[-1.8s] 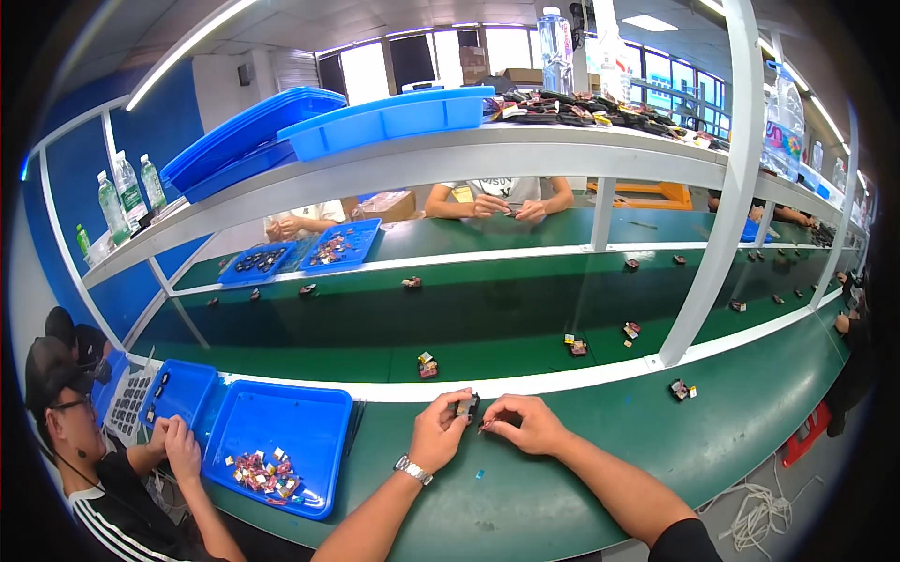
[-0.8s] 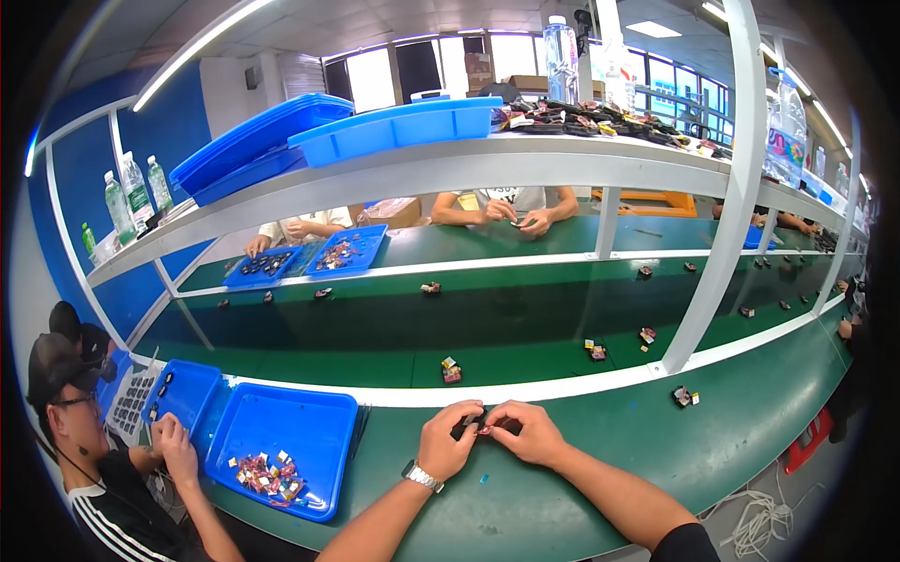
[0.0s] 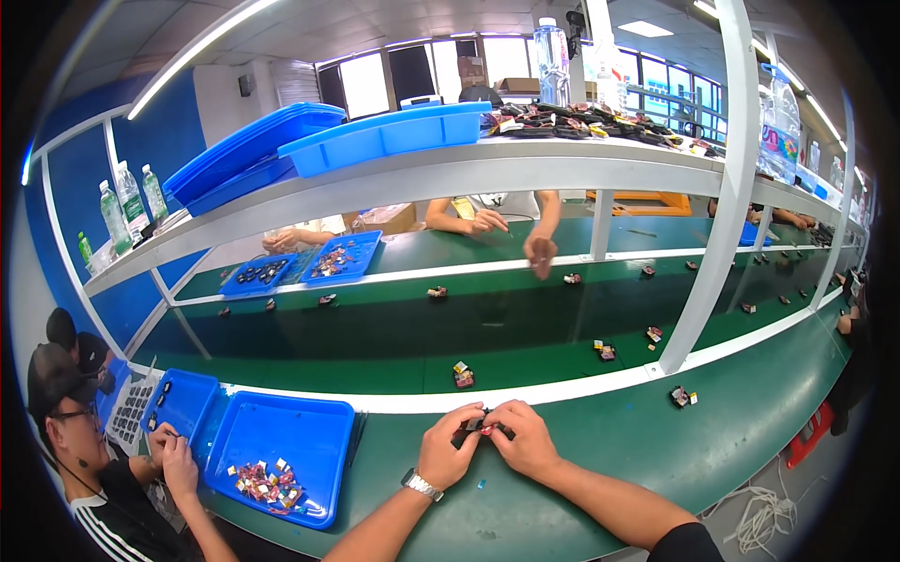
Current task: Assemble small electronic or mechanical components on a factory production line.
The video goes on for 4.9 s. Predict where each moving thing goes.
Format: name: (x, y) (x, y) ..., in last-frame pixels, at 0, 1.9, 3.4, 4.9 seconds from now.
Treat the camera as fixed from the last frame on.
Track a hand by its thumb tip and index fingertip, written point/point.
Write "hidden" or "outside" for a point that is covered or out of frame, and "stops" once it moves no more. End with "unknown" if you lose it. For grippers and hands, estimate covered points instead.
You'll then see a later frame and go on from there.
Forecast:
black plastic housing with silver insert: (472, 426) (477, 427) (509, 467) (501, 463)
black housing with red wiring and yellow battery: (463, 377) (463, 377) (515, 390) (472, 428)
small red circuit board: (487, 430) hidden (505, 481) hidden
left hand: (476, 432)/(480, 411) (472, 435)/(481, 411) (499, 475)/(509, 452) (458, 415)/(469, 406)
right hand: (492, 429)/(489, 422) (486, 437)/(486, 426) (507, 402)/(521, 372) (490, 428)/(481, 401)

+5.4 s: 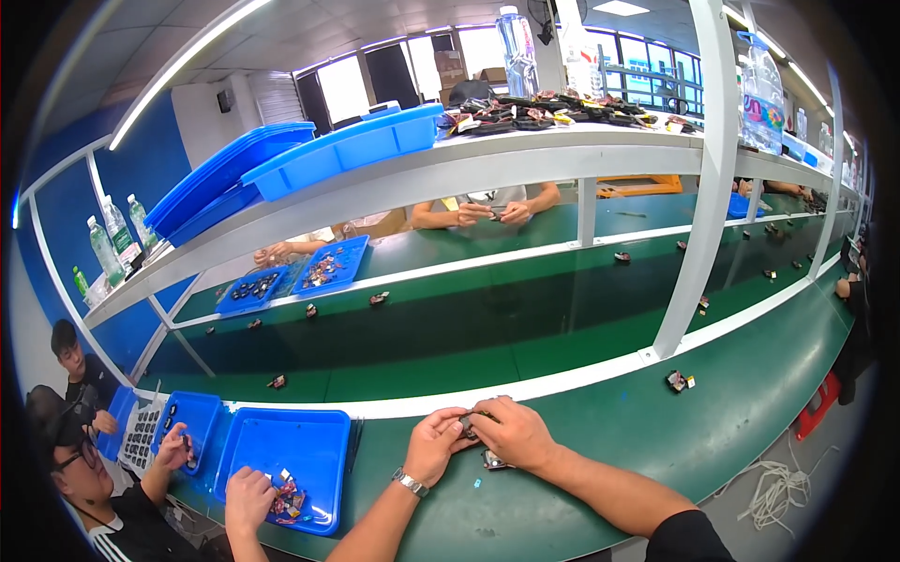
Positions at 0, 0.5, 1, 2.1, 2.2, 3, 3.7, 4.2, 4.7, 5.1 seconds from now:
black housing with red wiring and yellow battery: (467, 426) (474, 422) (480, 423) (480, 417) (479, 417) (461, 427) (503, 416) (509, 376) (581, 325) (581, 325)
black housing with red wiring and yellow battery: hidden hidden hidden hidden hidden hidden hidden (499, 402) (499, 402) (484, 425)
left hand: (459, 424)/(464, 412) (465, 433)/(468, 411) (463, 430)/(467, 414) (460, 428)/(464, 415) (461, 429)/(464, 415) (463, 426)/(465, 410) (457, 429)/(458, 413) (447, 415)/(442, 395) (448, 417)/(452, 410) (455, 415)/(467, 412)
right hand: (479, 429)/(476, 417) (476, 430)/(475, 424) (476, 438)/(473, 431) (475, 434)/(468, 426) (475, 434)/(468, 426) (476, 429)/(474, 421) (475, 434)/(470, 420) (501, 373)/(500, 360) (516, 385)/(521, 350) (496, 436)/(473, 387)

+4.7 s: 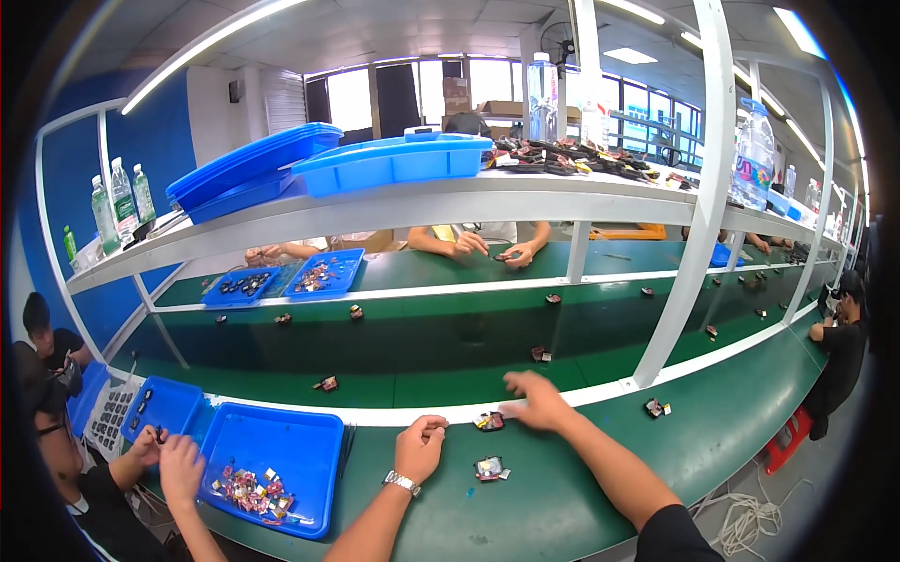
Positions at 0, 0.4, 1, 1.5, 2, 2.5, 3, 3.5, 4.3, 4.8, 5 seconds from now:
black housing with red wiring and yellow battery: (489, 420) (476, 439) (469, 440) stops
left hand: (441, 430)/(446, 423) (450, 427)/(460, 426) (461, 438)/(466, 428) (459, 436)/(464, 426) (460, 437)/(465, 423) (466, 447)/(472, 426) (464, 443)/(470, 428) stops
right hand: (509, 404)/(516, 372) (490, 449)/(472, 401) (477, 443)/(476, 433) (484, 442)/(477, 433) (485, 446)/(483, 436) (481, 445)/(479, 439) (477, 449)/(476, 440) (474, 449)/(470, 440) stops

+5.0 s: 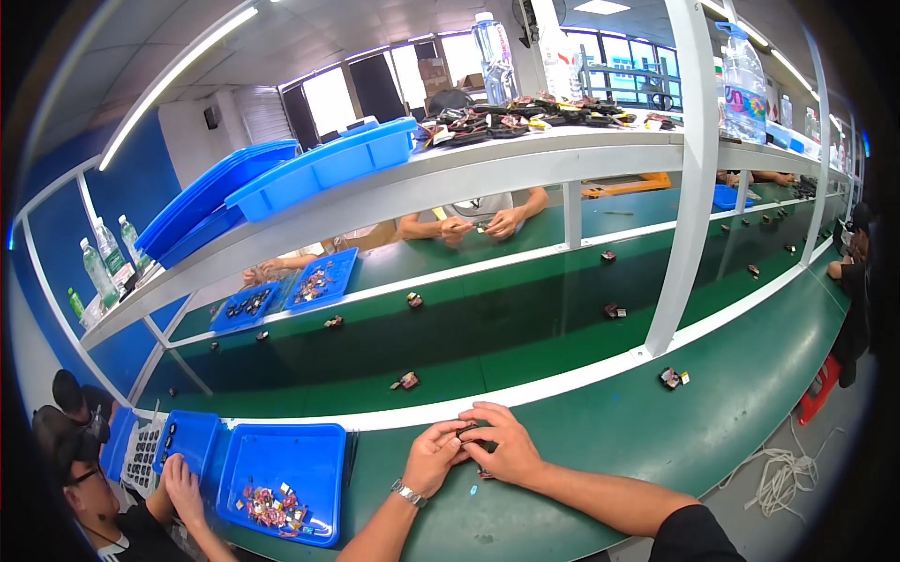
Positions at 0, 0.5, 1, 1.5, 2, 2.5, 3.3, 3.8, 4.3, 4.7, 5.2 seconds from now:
black housing with red wiring and yellow battery: (465, 430) (460, 430) (462, 429) (460, 430) (469, 446) (525, 351) (532, 355) stops
black housing with red wiring and yellow battery: (408, 381) (408, 381) (408, 381) (408, 381) (408, 381) (408, 381) (421, 452) (437, 439) (437, 438) (432, 437) (439, 436)
left hand: (457, 438)/(462, 425) (450, 435)/(454, 422) (455, 436)/(460, 421) (457, 435)/(460, 422) (463, 433)/(466, 423) (431, 419)/(436, 411) (442, 420)/(460, 418) (446, 426)/(454, 412) (445, 431)/(452, 408) (445, 428)/(450, 407) (454, 431)/(458, 413)
right hand: (469, 445)/(462, 438) (472, 442)/(466, 432) (472, 442)/(469, 432) (469, 437)/(470, 430) (472, 433)/(471, 423) (515, 344)/(521, 341) (477, 436)/(448, 403) (458, 429)/(459, 417) (467, 430)/(456, 422) (469, 435)/(459, 426) (472, 435)/(469, 428)

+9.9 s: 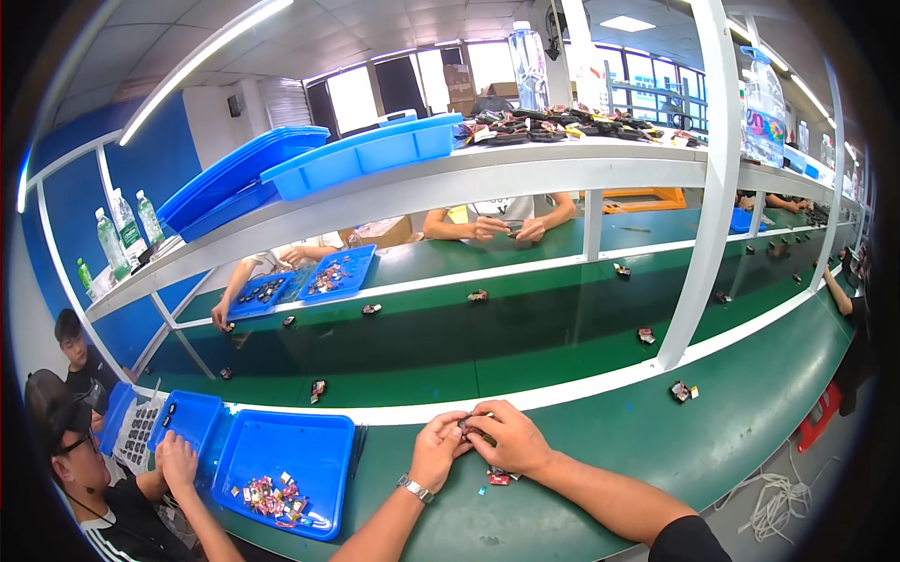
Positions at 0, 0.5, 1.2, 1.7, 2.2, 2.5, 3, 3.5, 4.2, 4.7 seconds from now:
black plastic housing with silver insert: (499, 472) (499, 472) (499, 472) (499, 472) (499, 472) (499, 472) (499, 472) (492, 457) (471, 427) (479, 434)
black housing with red wiring and yellow battery: (465, 429) (468, 428) (474, 427) (478, 427) (506, 374) (516, 359) (535, 359) stops
small red circuit board: (499, 481) (499, 481) (499, 481) (499, 481) (499, 481) (499, 481) (499, 481) (499, 481) (498, 470) (510, 458)
left hand: (458, 428)/(464, 416) (463, 428)/(468, 418) (465, 430)/(468, 420) (471, 437)/(470, 419) (461, 428)/(458, 408) (463, 428)/(464, 413) (485, 445)/(490, 430) (487, 454)/(491, 436) (468, 436)/(469, 413) (472, 435)/(476, 415)
right hand: (475, 434)/(472, 425) (475, 435)/(473, 424) (475, 431)/(476, 420) (476, 432)/(476, 421) (512, 362)/(515, 357) (531, 354)/(534, 349) (511, 454)/(509, 449) (509, 447)/(510, 443) (501, 464)/(498, 464) (507, 447)/(503, 441)

